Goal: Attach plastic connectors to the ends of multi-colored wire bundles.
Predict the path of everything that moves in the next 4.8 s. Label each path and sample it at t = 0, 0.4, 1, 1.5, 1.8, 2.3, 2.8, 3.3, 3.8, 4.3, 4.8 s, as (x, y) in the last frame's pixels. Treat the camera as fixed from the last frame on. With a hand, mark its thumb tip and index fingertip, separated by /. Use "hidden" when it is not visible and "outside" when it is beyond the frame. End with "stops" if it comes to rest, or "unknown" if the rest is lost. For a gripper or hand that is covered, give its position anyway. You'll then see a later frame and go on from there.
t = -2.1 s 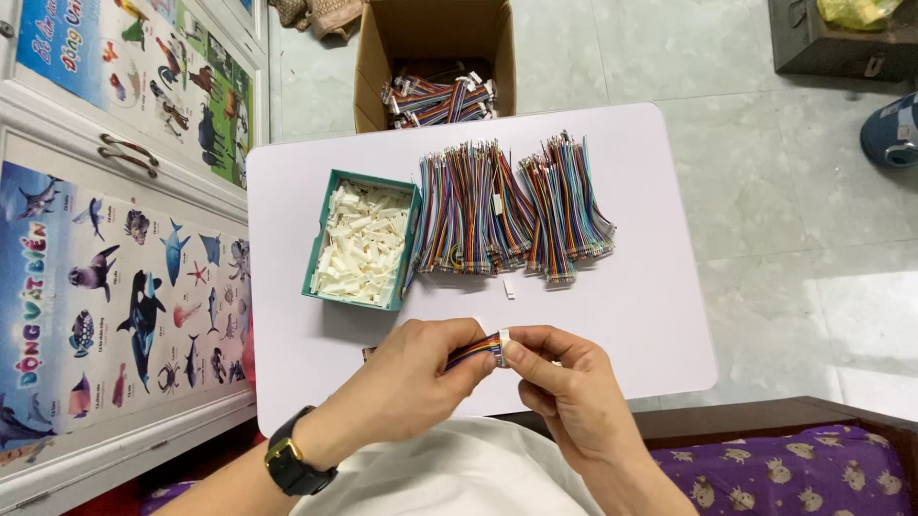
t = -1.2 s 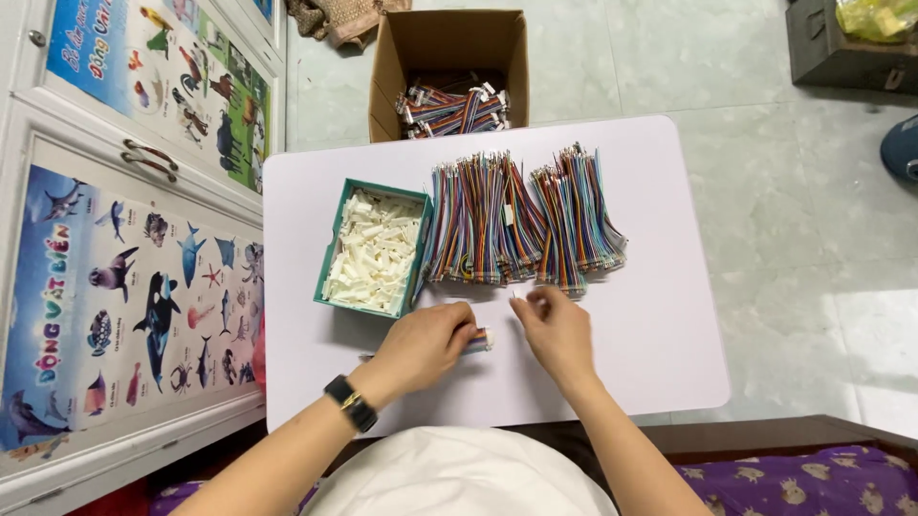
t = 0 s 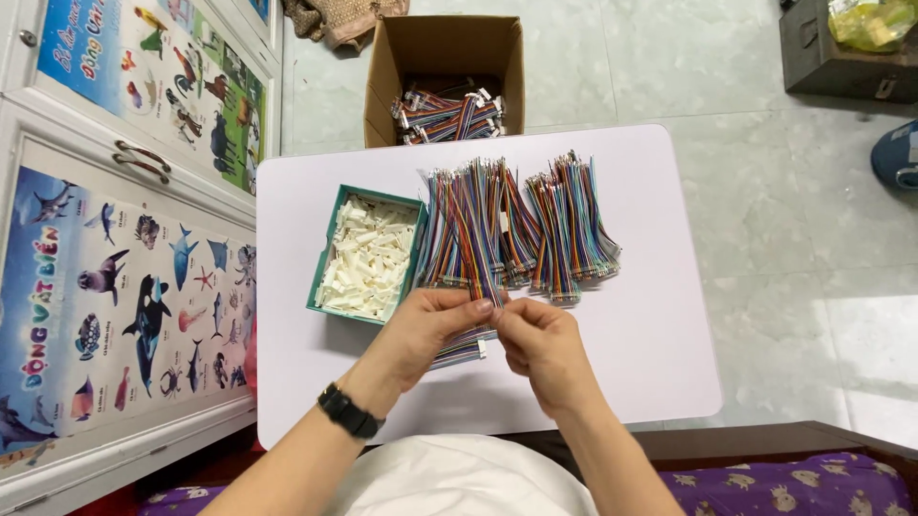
multi-colored wire bundle: (470, 251) (476, 291) (465, 408) (472, 420) (466, 415) (451, 406) (438, 407) (425, 401) (426, 396) (428, 397) (431, 404)
left hand: (486, 306)/(492, 301) (487, 295)/(505, 294) (515, 363)/(523, 368) (516, 371)/(526, 371) (510, 366)/(517, 367) (506, 353)/(517, 359) (500, 388)/(504, 400) (487, 398)/(486, 411) (493, 392)/(491, 402) (494, 398)/(490, 410) (499, 395)/(501, 416)
right hand: (494, 312)/(492, 326) (501, 363)/(501, 375) (535, 332)/(516, 336) (560, 323)/(517, 336) (546, 336)/(529, 348) (546, 326)/(516, 325) (526, 378)/(518, 375) (529, 377)/(512, 368) (529, 374)/(511, 362) (525, 391)/(517, 375) (519, 392)/(510, 378)

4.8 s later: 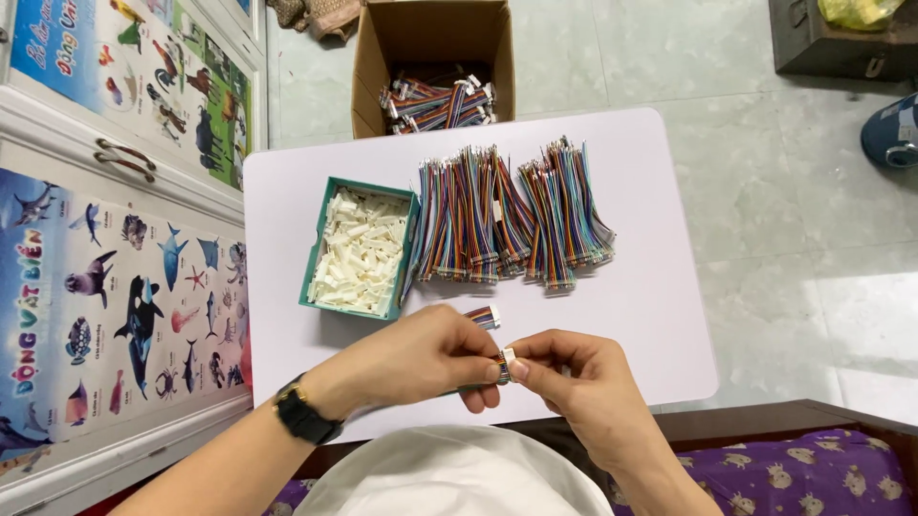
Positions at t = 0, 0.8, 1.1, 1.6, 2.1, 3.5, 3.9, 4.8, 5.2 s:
multi-colored wire bundle: (427, 387) (419, 357) (421, 355) (377, 343) stops
multi-colored wire bundle: hidden hidden hidden (484, 217) (482, 254) (452, 385) (457, 381) (430, 388) (433, 401)
white plastic connector: (508, 361) (504, 345) (491, 337) (464, 319) stops
white plastic connector: hidden hidden hidden hidden hidden hidden hidden (525, 344) (512, 372)
left hand: (496, 377)/(498, 397) (481, 356)/(471, 375) (481, 346)/(481, 363) (462, 306)/(469, 299) (492, 281)/(501, 293) (506, 336)/(521, 338) (507, 326)/(520, 336) (492, 354)/(507, 361) (495, 383)/(502, 397)
right hand: (516, 373)/(507, 361) (509, 356)/(502, 342) (505, 343)/(497, 332) (490, 250)/(487, 264) (488, 337)/(484, 346) (523, 309)/(508, 314) (538, 303)/(511, 303) (529, 352)/(520, 312) (521, 370)/(507, 364)

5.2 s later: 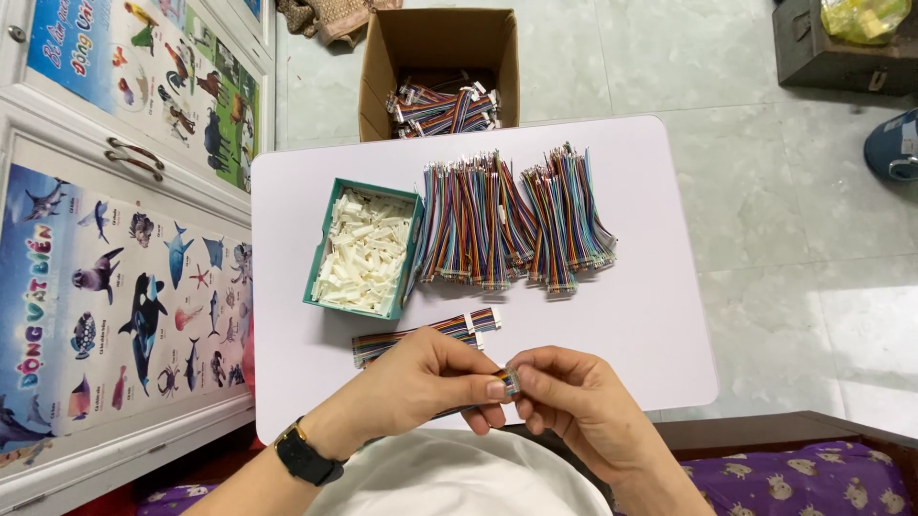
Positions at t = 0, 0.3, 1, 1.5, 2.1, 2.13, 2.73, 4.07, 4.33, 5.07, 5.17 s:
multi-colored wire bundle: (438, 407) (428, 408) (424, 404) (422, 394) (417, 380) (417, 381) (424, 370) (419, 364) stops
white plastic connector: (516, 378) (519, 387) (514, 389) (513, 376) (512, 379) (510, 377) (509, 361) (474, 339) stops
left hand: (501, 390)/(507, 404) (494, 405)/(503, 418) (492, 405)/(494, 415) (500, 396)/(489, 408) (493, 384)/(488, 407) (493, 381)/(486, 404) (494, 369)/(484, 370) (401, 306)/(400, 291) (304, 279)/(295, 253) (297, 274)/(305, 254) (298, 273)/(306, 255)
right hand: (525, 376)/(511, 371) (527, 393)/(514, 383) (529, 388)/(506, 369) (519, 381)/(510, 363) (513, 390)/(505, 377) (513, 386)/(505, 374) (518, 366)/(508, 353) unknown

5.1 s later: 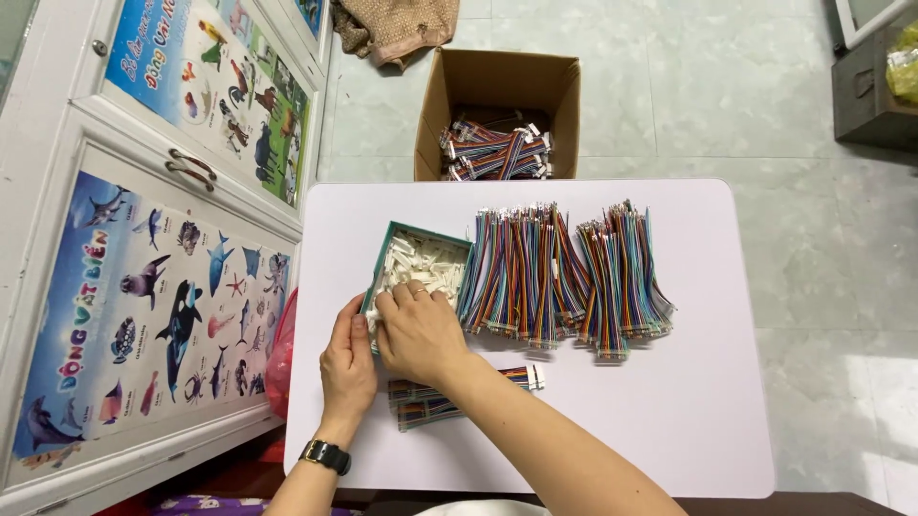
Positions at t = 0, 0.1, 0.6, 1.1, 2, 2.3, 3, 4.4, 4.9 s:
multi-colored wire bundle: hidden hidden hidden hidden (545, 291) (545, 291) (537, 315) (541, 492) (534, 501)
handful of white connectors: hidden hidden (427, 246) (445, 268) (621, 370) (601, 361) (623, 406) (683, 430) (680, 445)
teal box of white connectors: (417, 284) (418, 284) (413, 296) (424, 309) (434, 312) stops
left hand: (359, 319)/(365, 296) (359, 319)/(366, 297) (359, 320)/(367, 298) (412, 323)/(414, 296) (521, 332)/(504, 331) (527, 326)/(513, 330) (571, 394)/(581, 378) (602, 452)/(603, 456) (601, 446)/(612, 449)
right hand: (383, 321)/(393, 307) (383, 319)/(393, 308) (412, 241)/(403, 240) (456, 231)/(436, 239) (592, 346)/(569, 346) (581, 328)/(545, 337) (572, 400)/(589, 431) (617, 401)/(605, 426) (626, 404)/(611, 432)

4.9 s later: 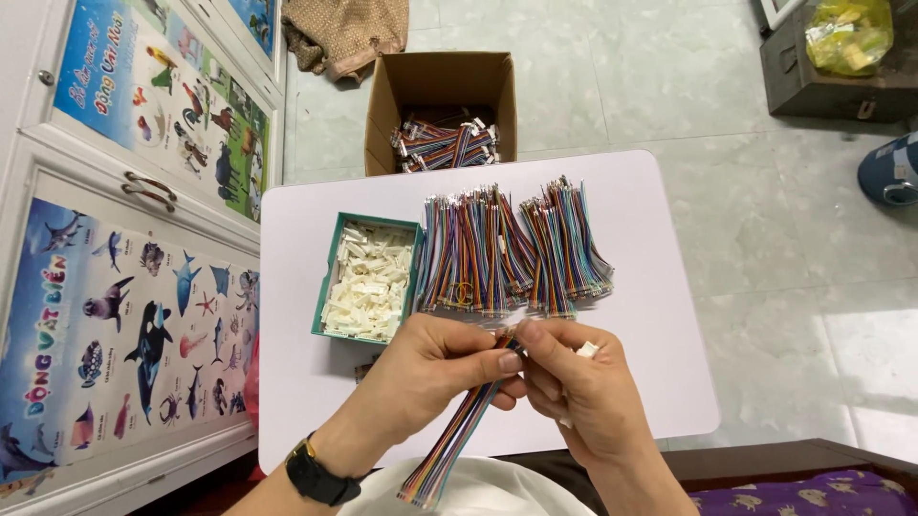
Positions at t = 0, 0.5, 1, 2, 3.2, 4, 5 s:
multi-colored wire bundle: (462, 420) (462, 416) (448, 397) (426, 414) (424, 415) (421, 417) (426, 397)
white plastic connector: hidden hidden (538, 359) (523, 393) (522, 390) (512, 385) (508, 381)
handful of white connectors: (585, 353) (583, 360) (557, 395) (577, 392) (580, 389) (572, 385) (562, 385)
left hand: (510, 358)/(525, 363) (509, 358)/(522, 374) (493, 357)/(509, 360) (496, 405)/(499, 420) (496, 404)/(496, 419) (498, 408)/(487, 422) (492, 397)/(480, 418)
right hand: (536, 324)/(528, 352) (523, 336)/(507, 339) (553, 359)/(523, 336) (539, 395)/(515, 378) (534, 392)/(511, 373) (520, 393)/(513, 370) (517, 395)/(510, 377)

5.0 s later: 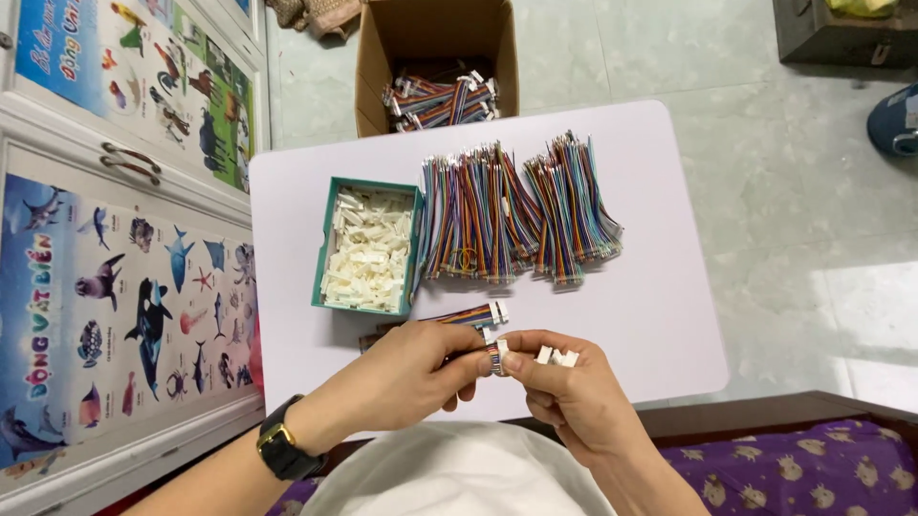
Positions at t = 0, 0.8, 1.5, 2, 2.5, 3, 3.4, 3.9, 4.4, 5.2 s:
multi-colored wire bundle: (419, 374) (412, 363) (463, 355) (463, 355) hidden hidden hidden hidden hidden hidden
multi-colored wire bundle: hidden hidden (500, 256) (474, 304) (474, 389) (472, 396) (470, 403) (469, 410) (462, 426) (444, 409)
white plastic connector: (502, 355) (487, 340) (506, 352) (506, 352) hidden hidden hidden hidden hidden hidden
handful of white connectors: (558, 358) (561, 329) (550, 330) (554, 385) (605, 315) (604, 328) (604, 335) (592, 335) (583, 349) (555, 375)
left hand: (486, 371)/(475, 393) (473, 355)/(469, 358) (502, 312)/(514, 309) (461, 234)/(483, 230) (524, 351)/(527, 358) (517, 355)/(530, 354) (518, 357)/(531, 357) (510, 364)/(519, 367) (514, 369)/(523, 380) (501, 361)/(512, 368)
right hand: (513, 369)/(505, 351) (523, 316)/(514, 325) (505, 324)/(504, 342) (496, 387)/(486, 398) (542, 302)/(519, 320) (545, 312)/(530, 334) (538, 320)/(517, 327) (538, 314)/(507, 334) (513, 339)/(495, 338) (543, 322)/(508, 312)

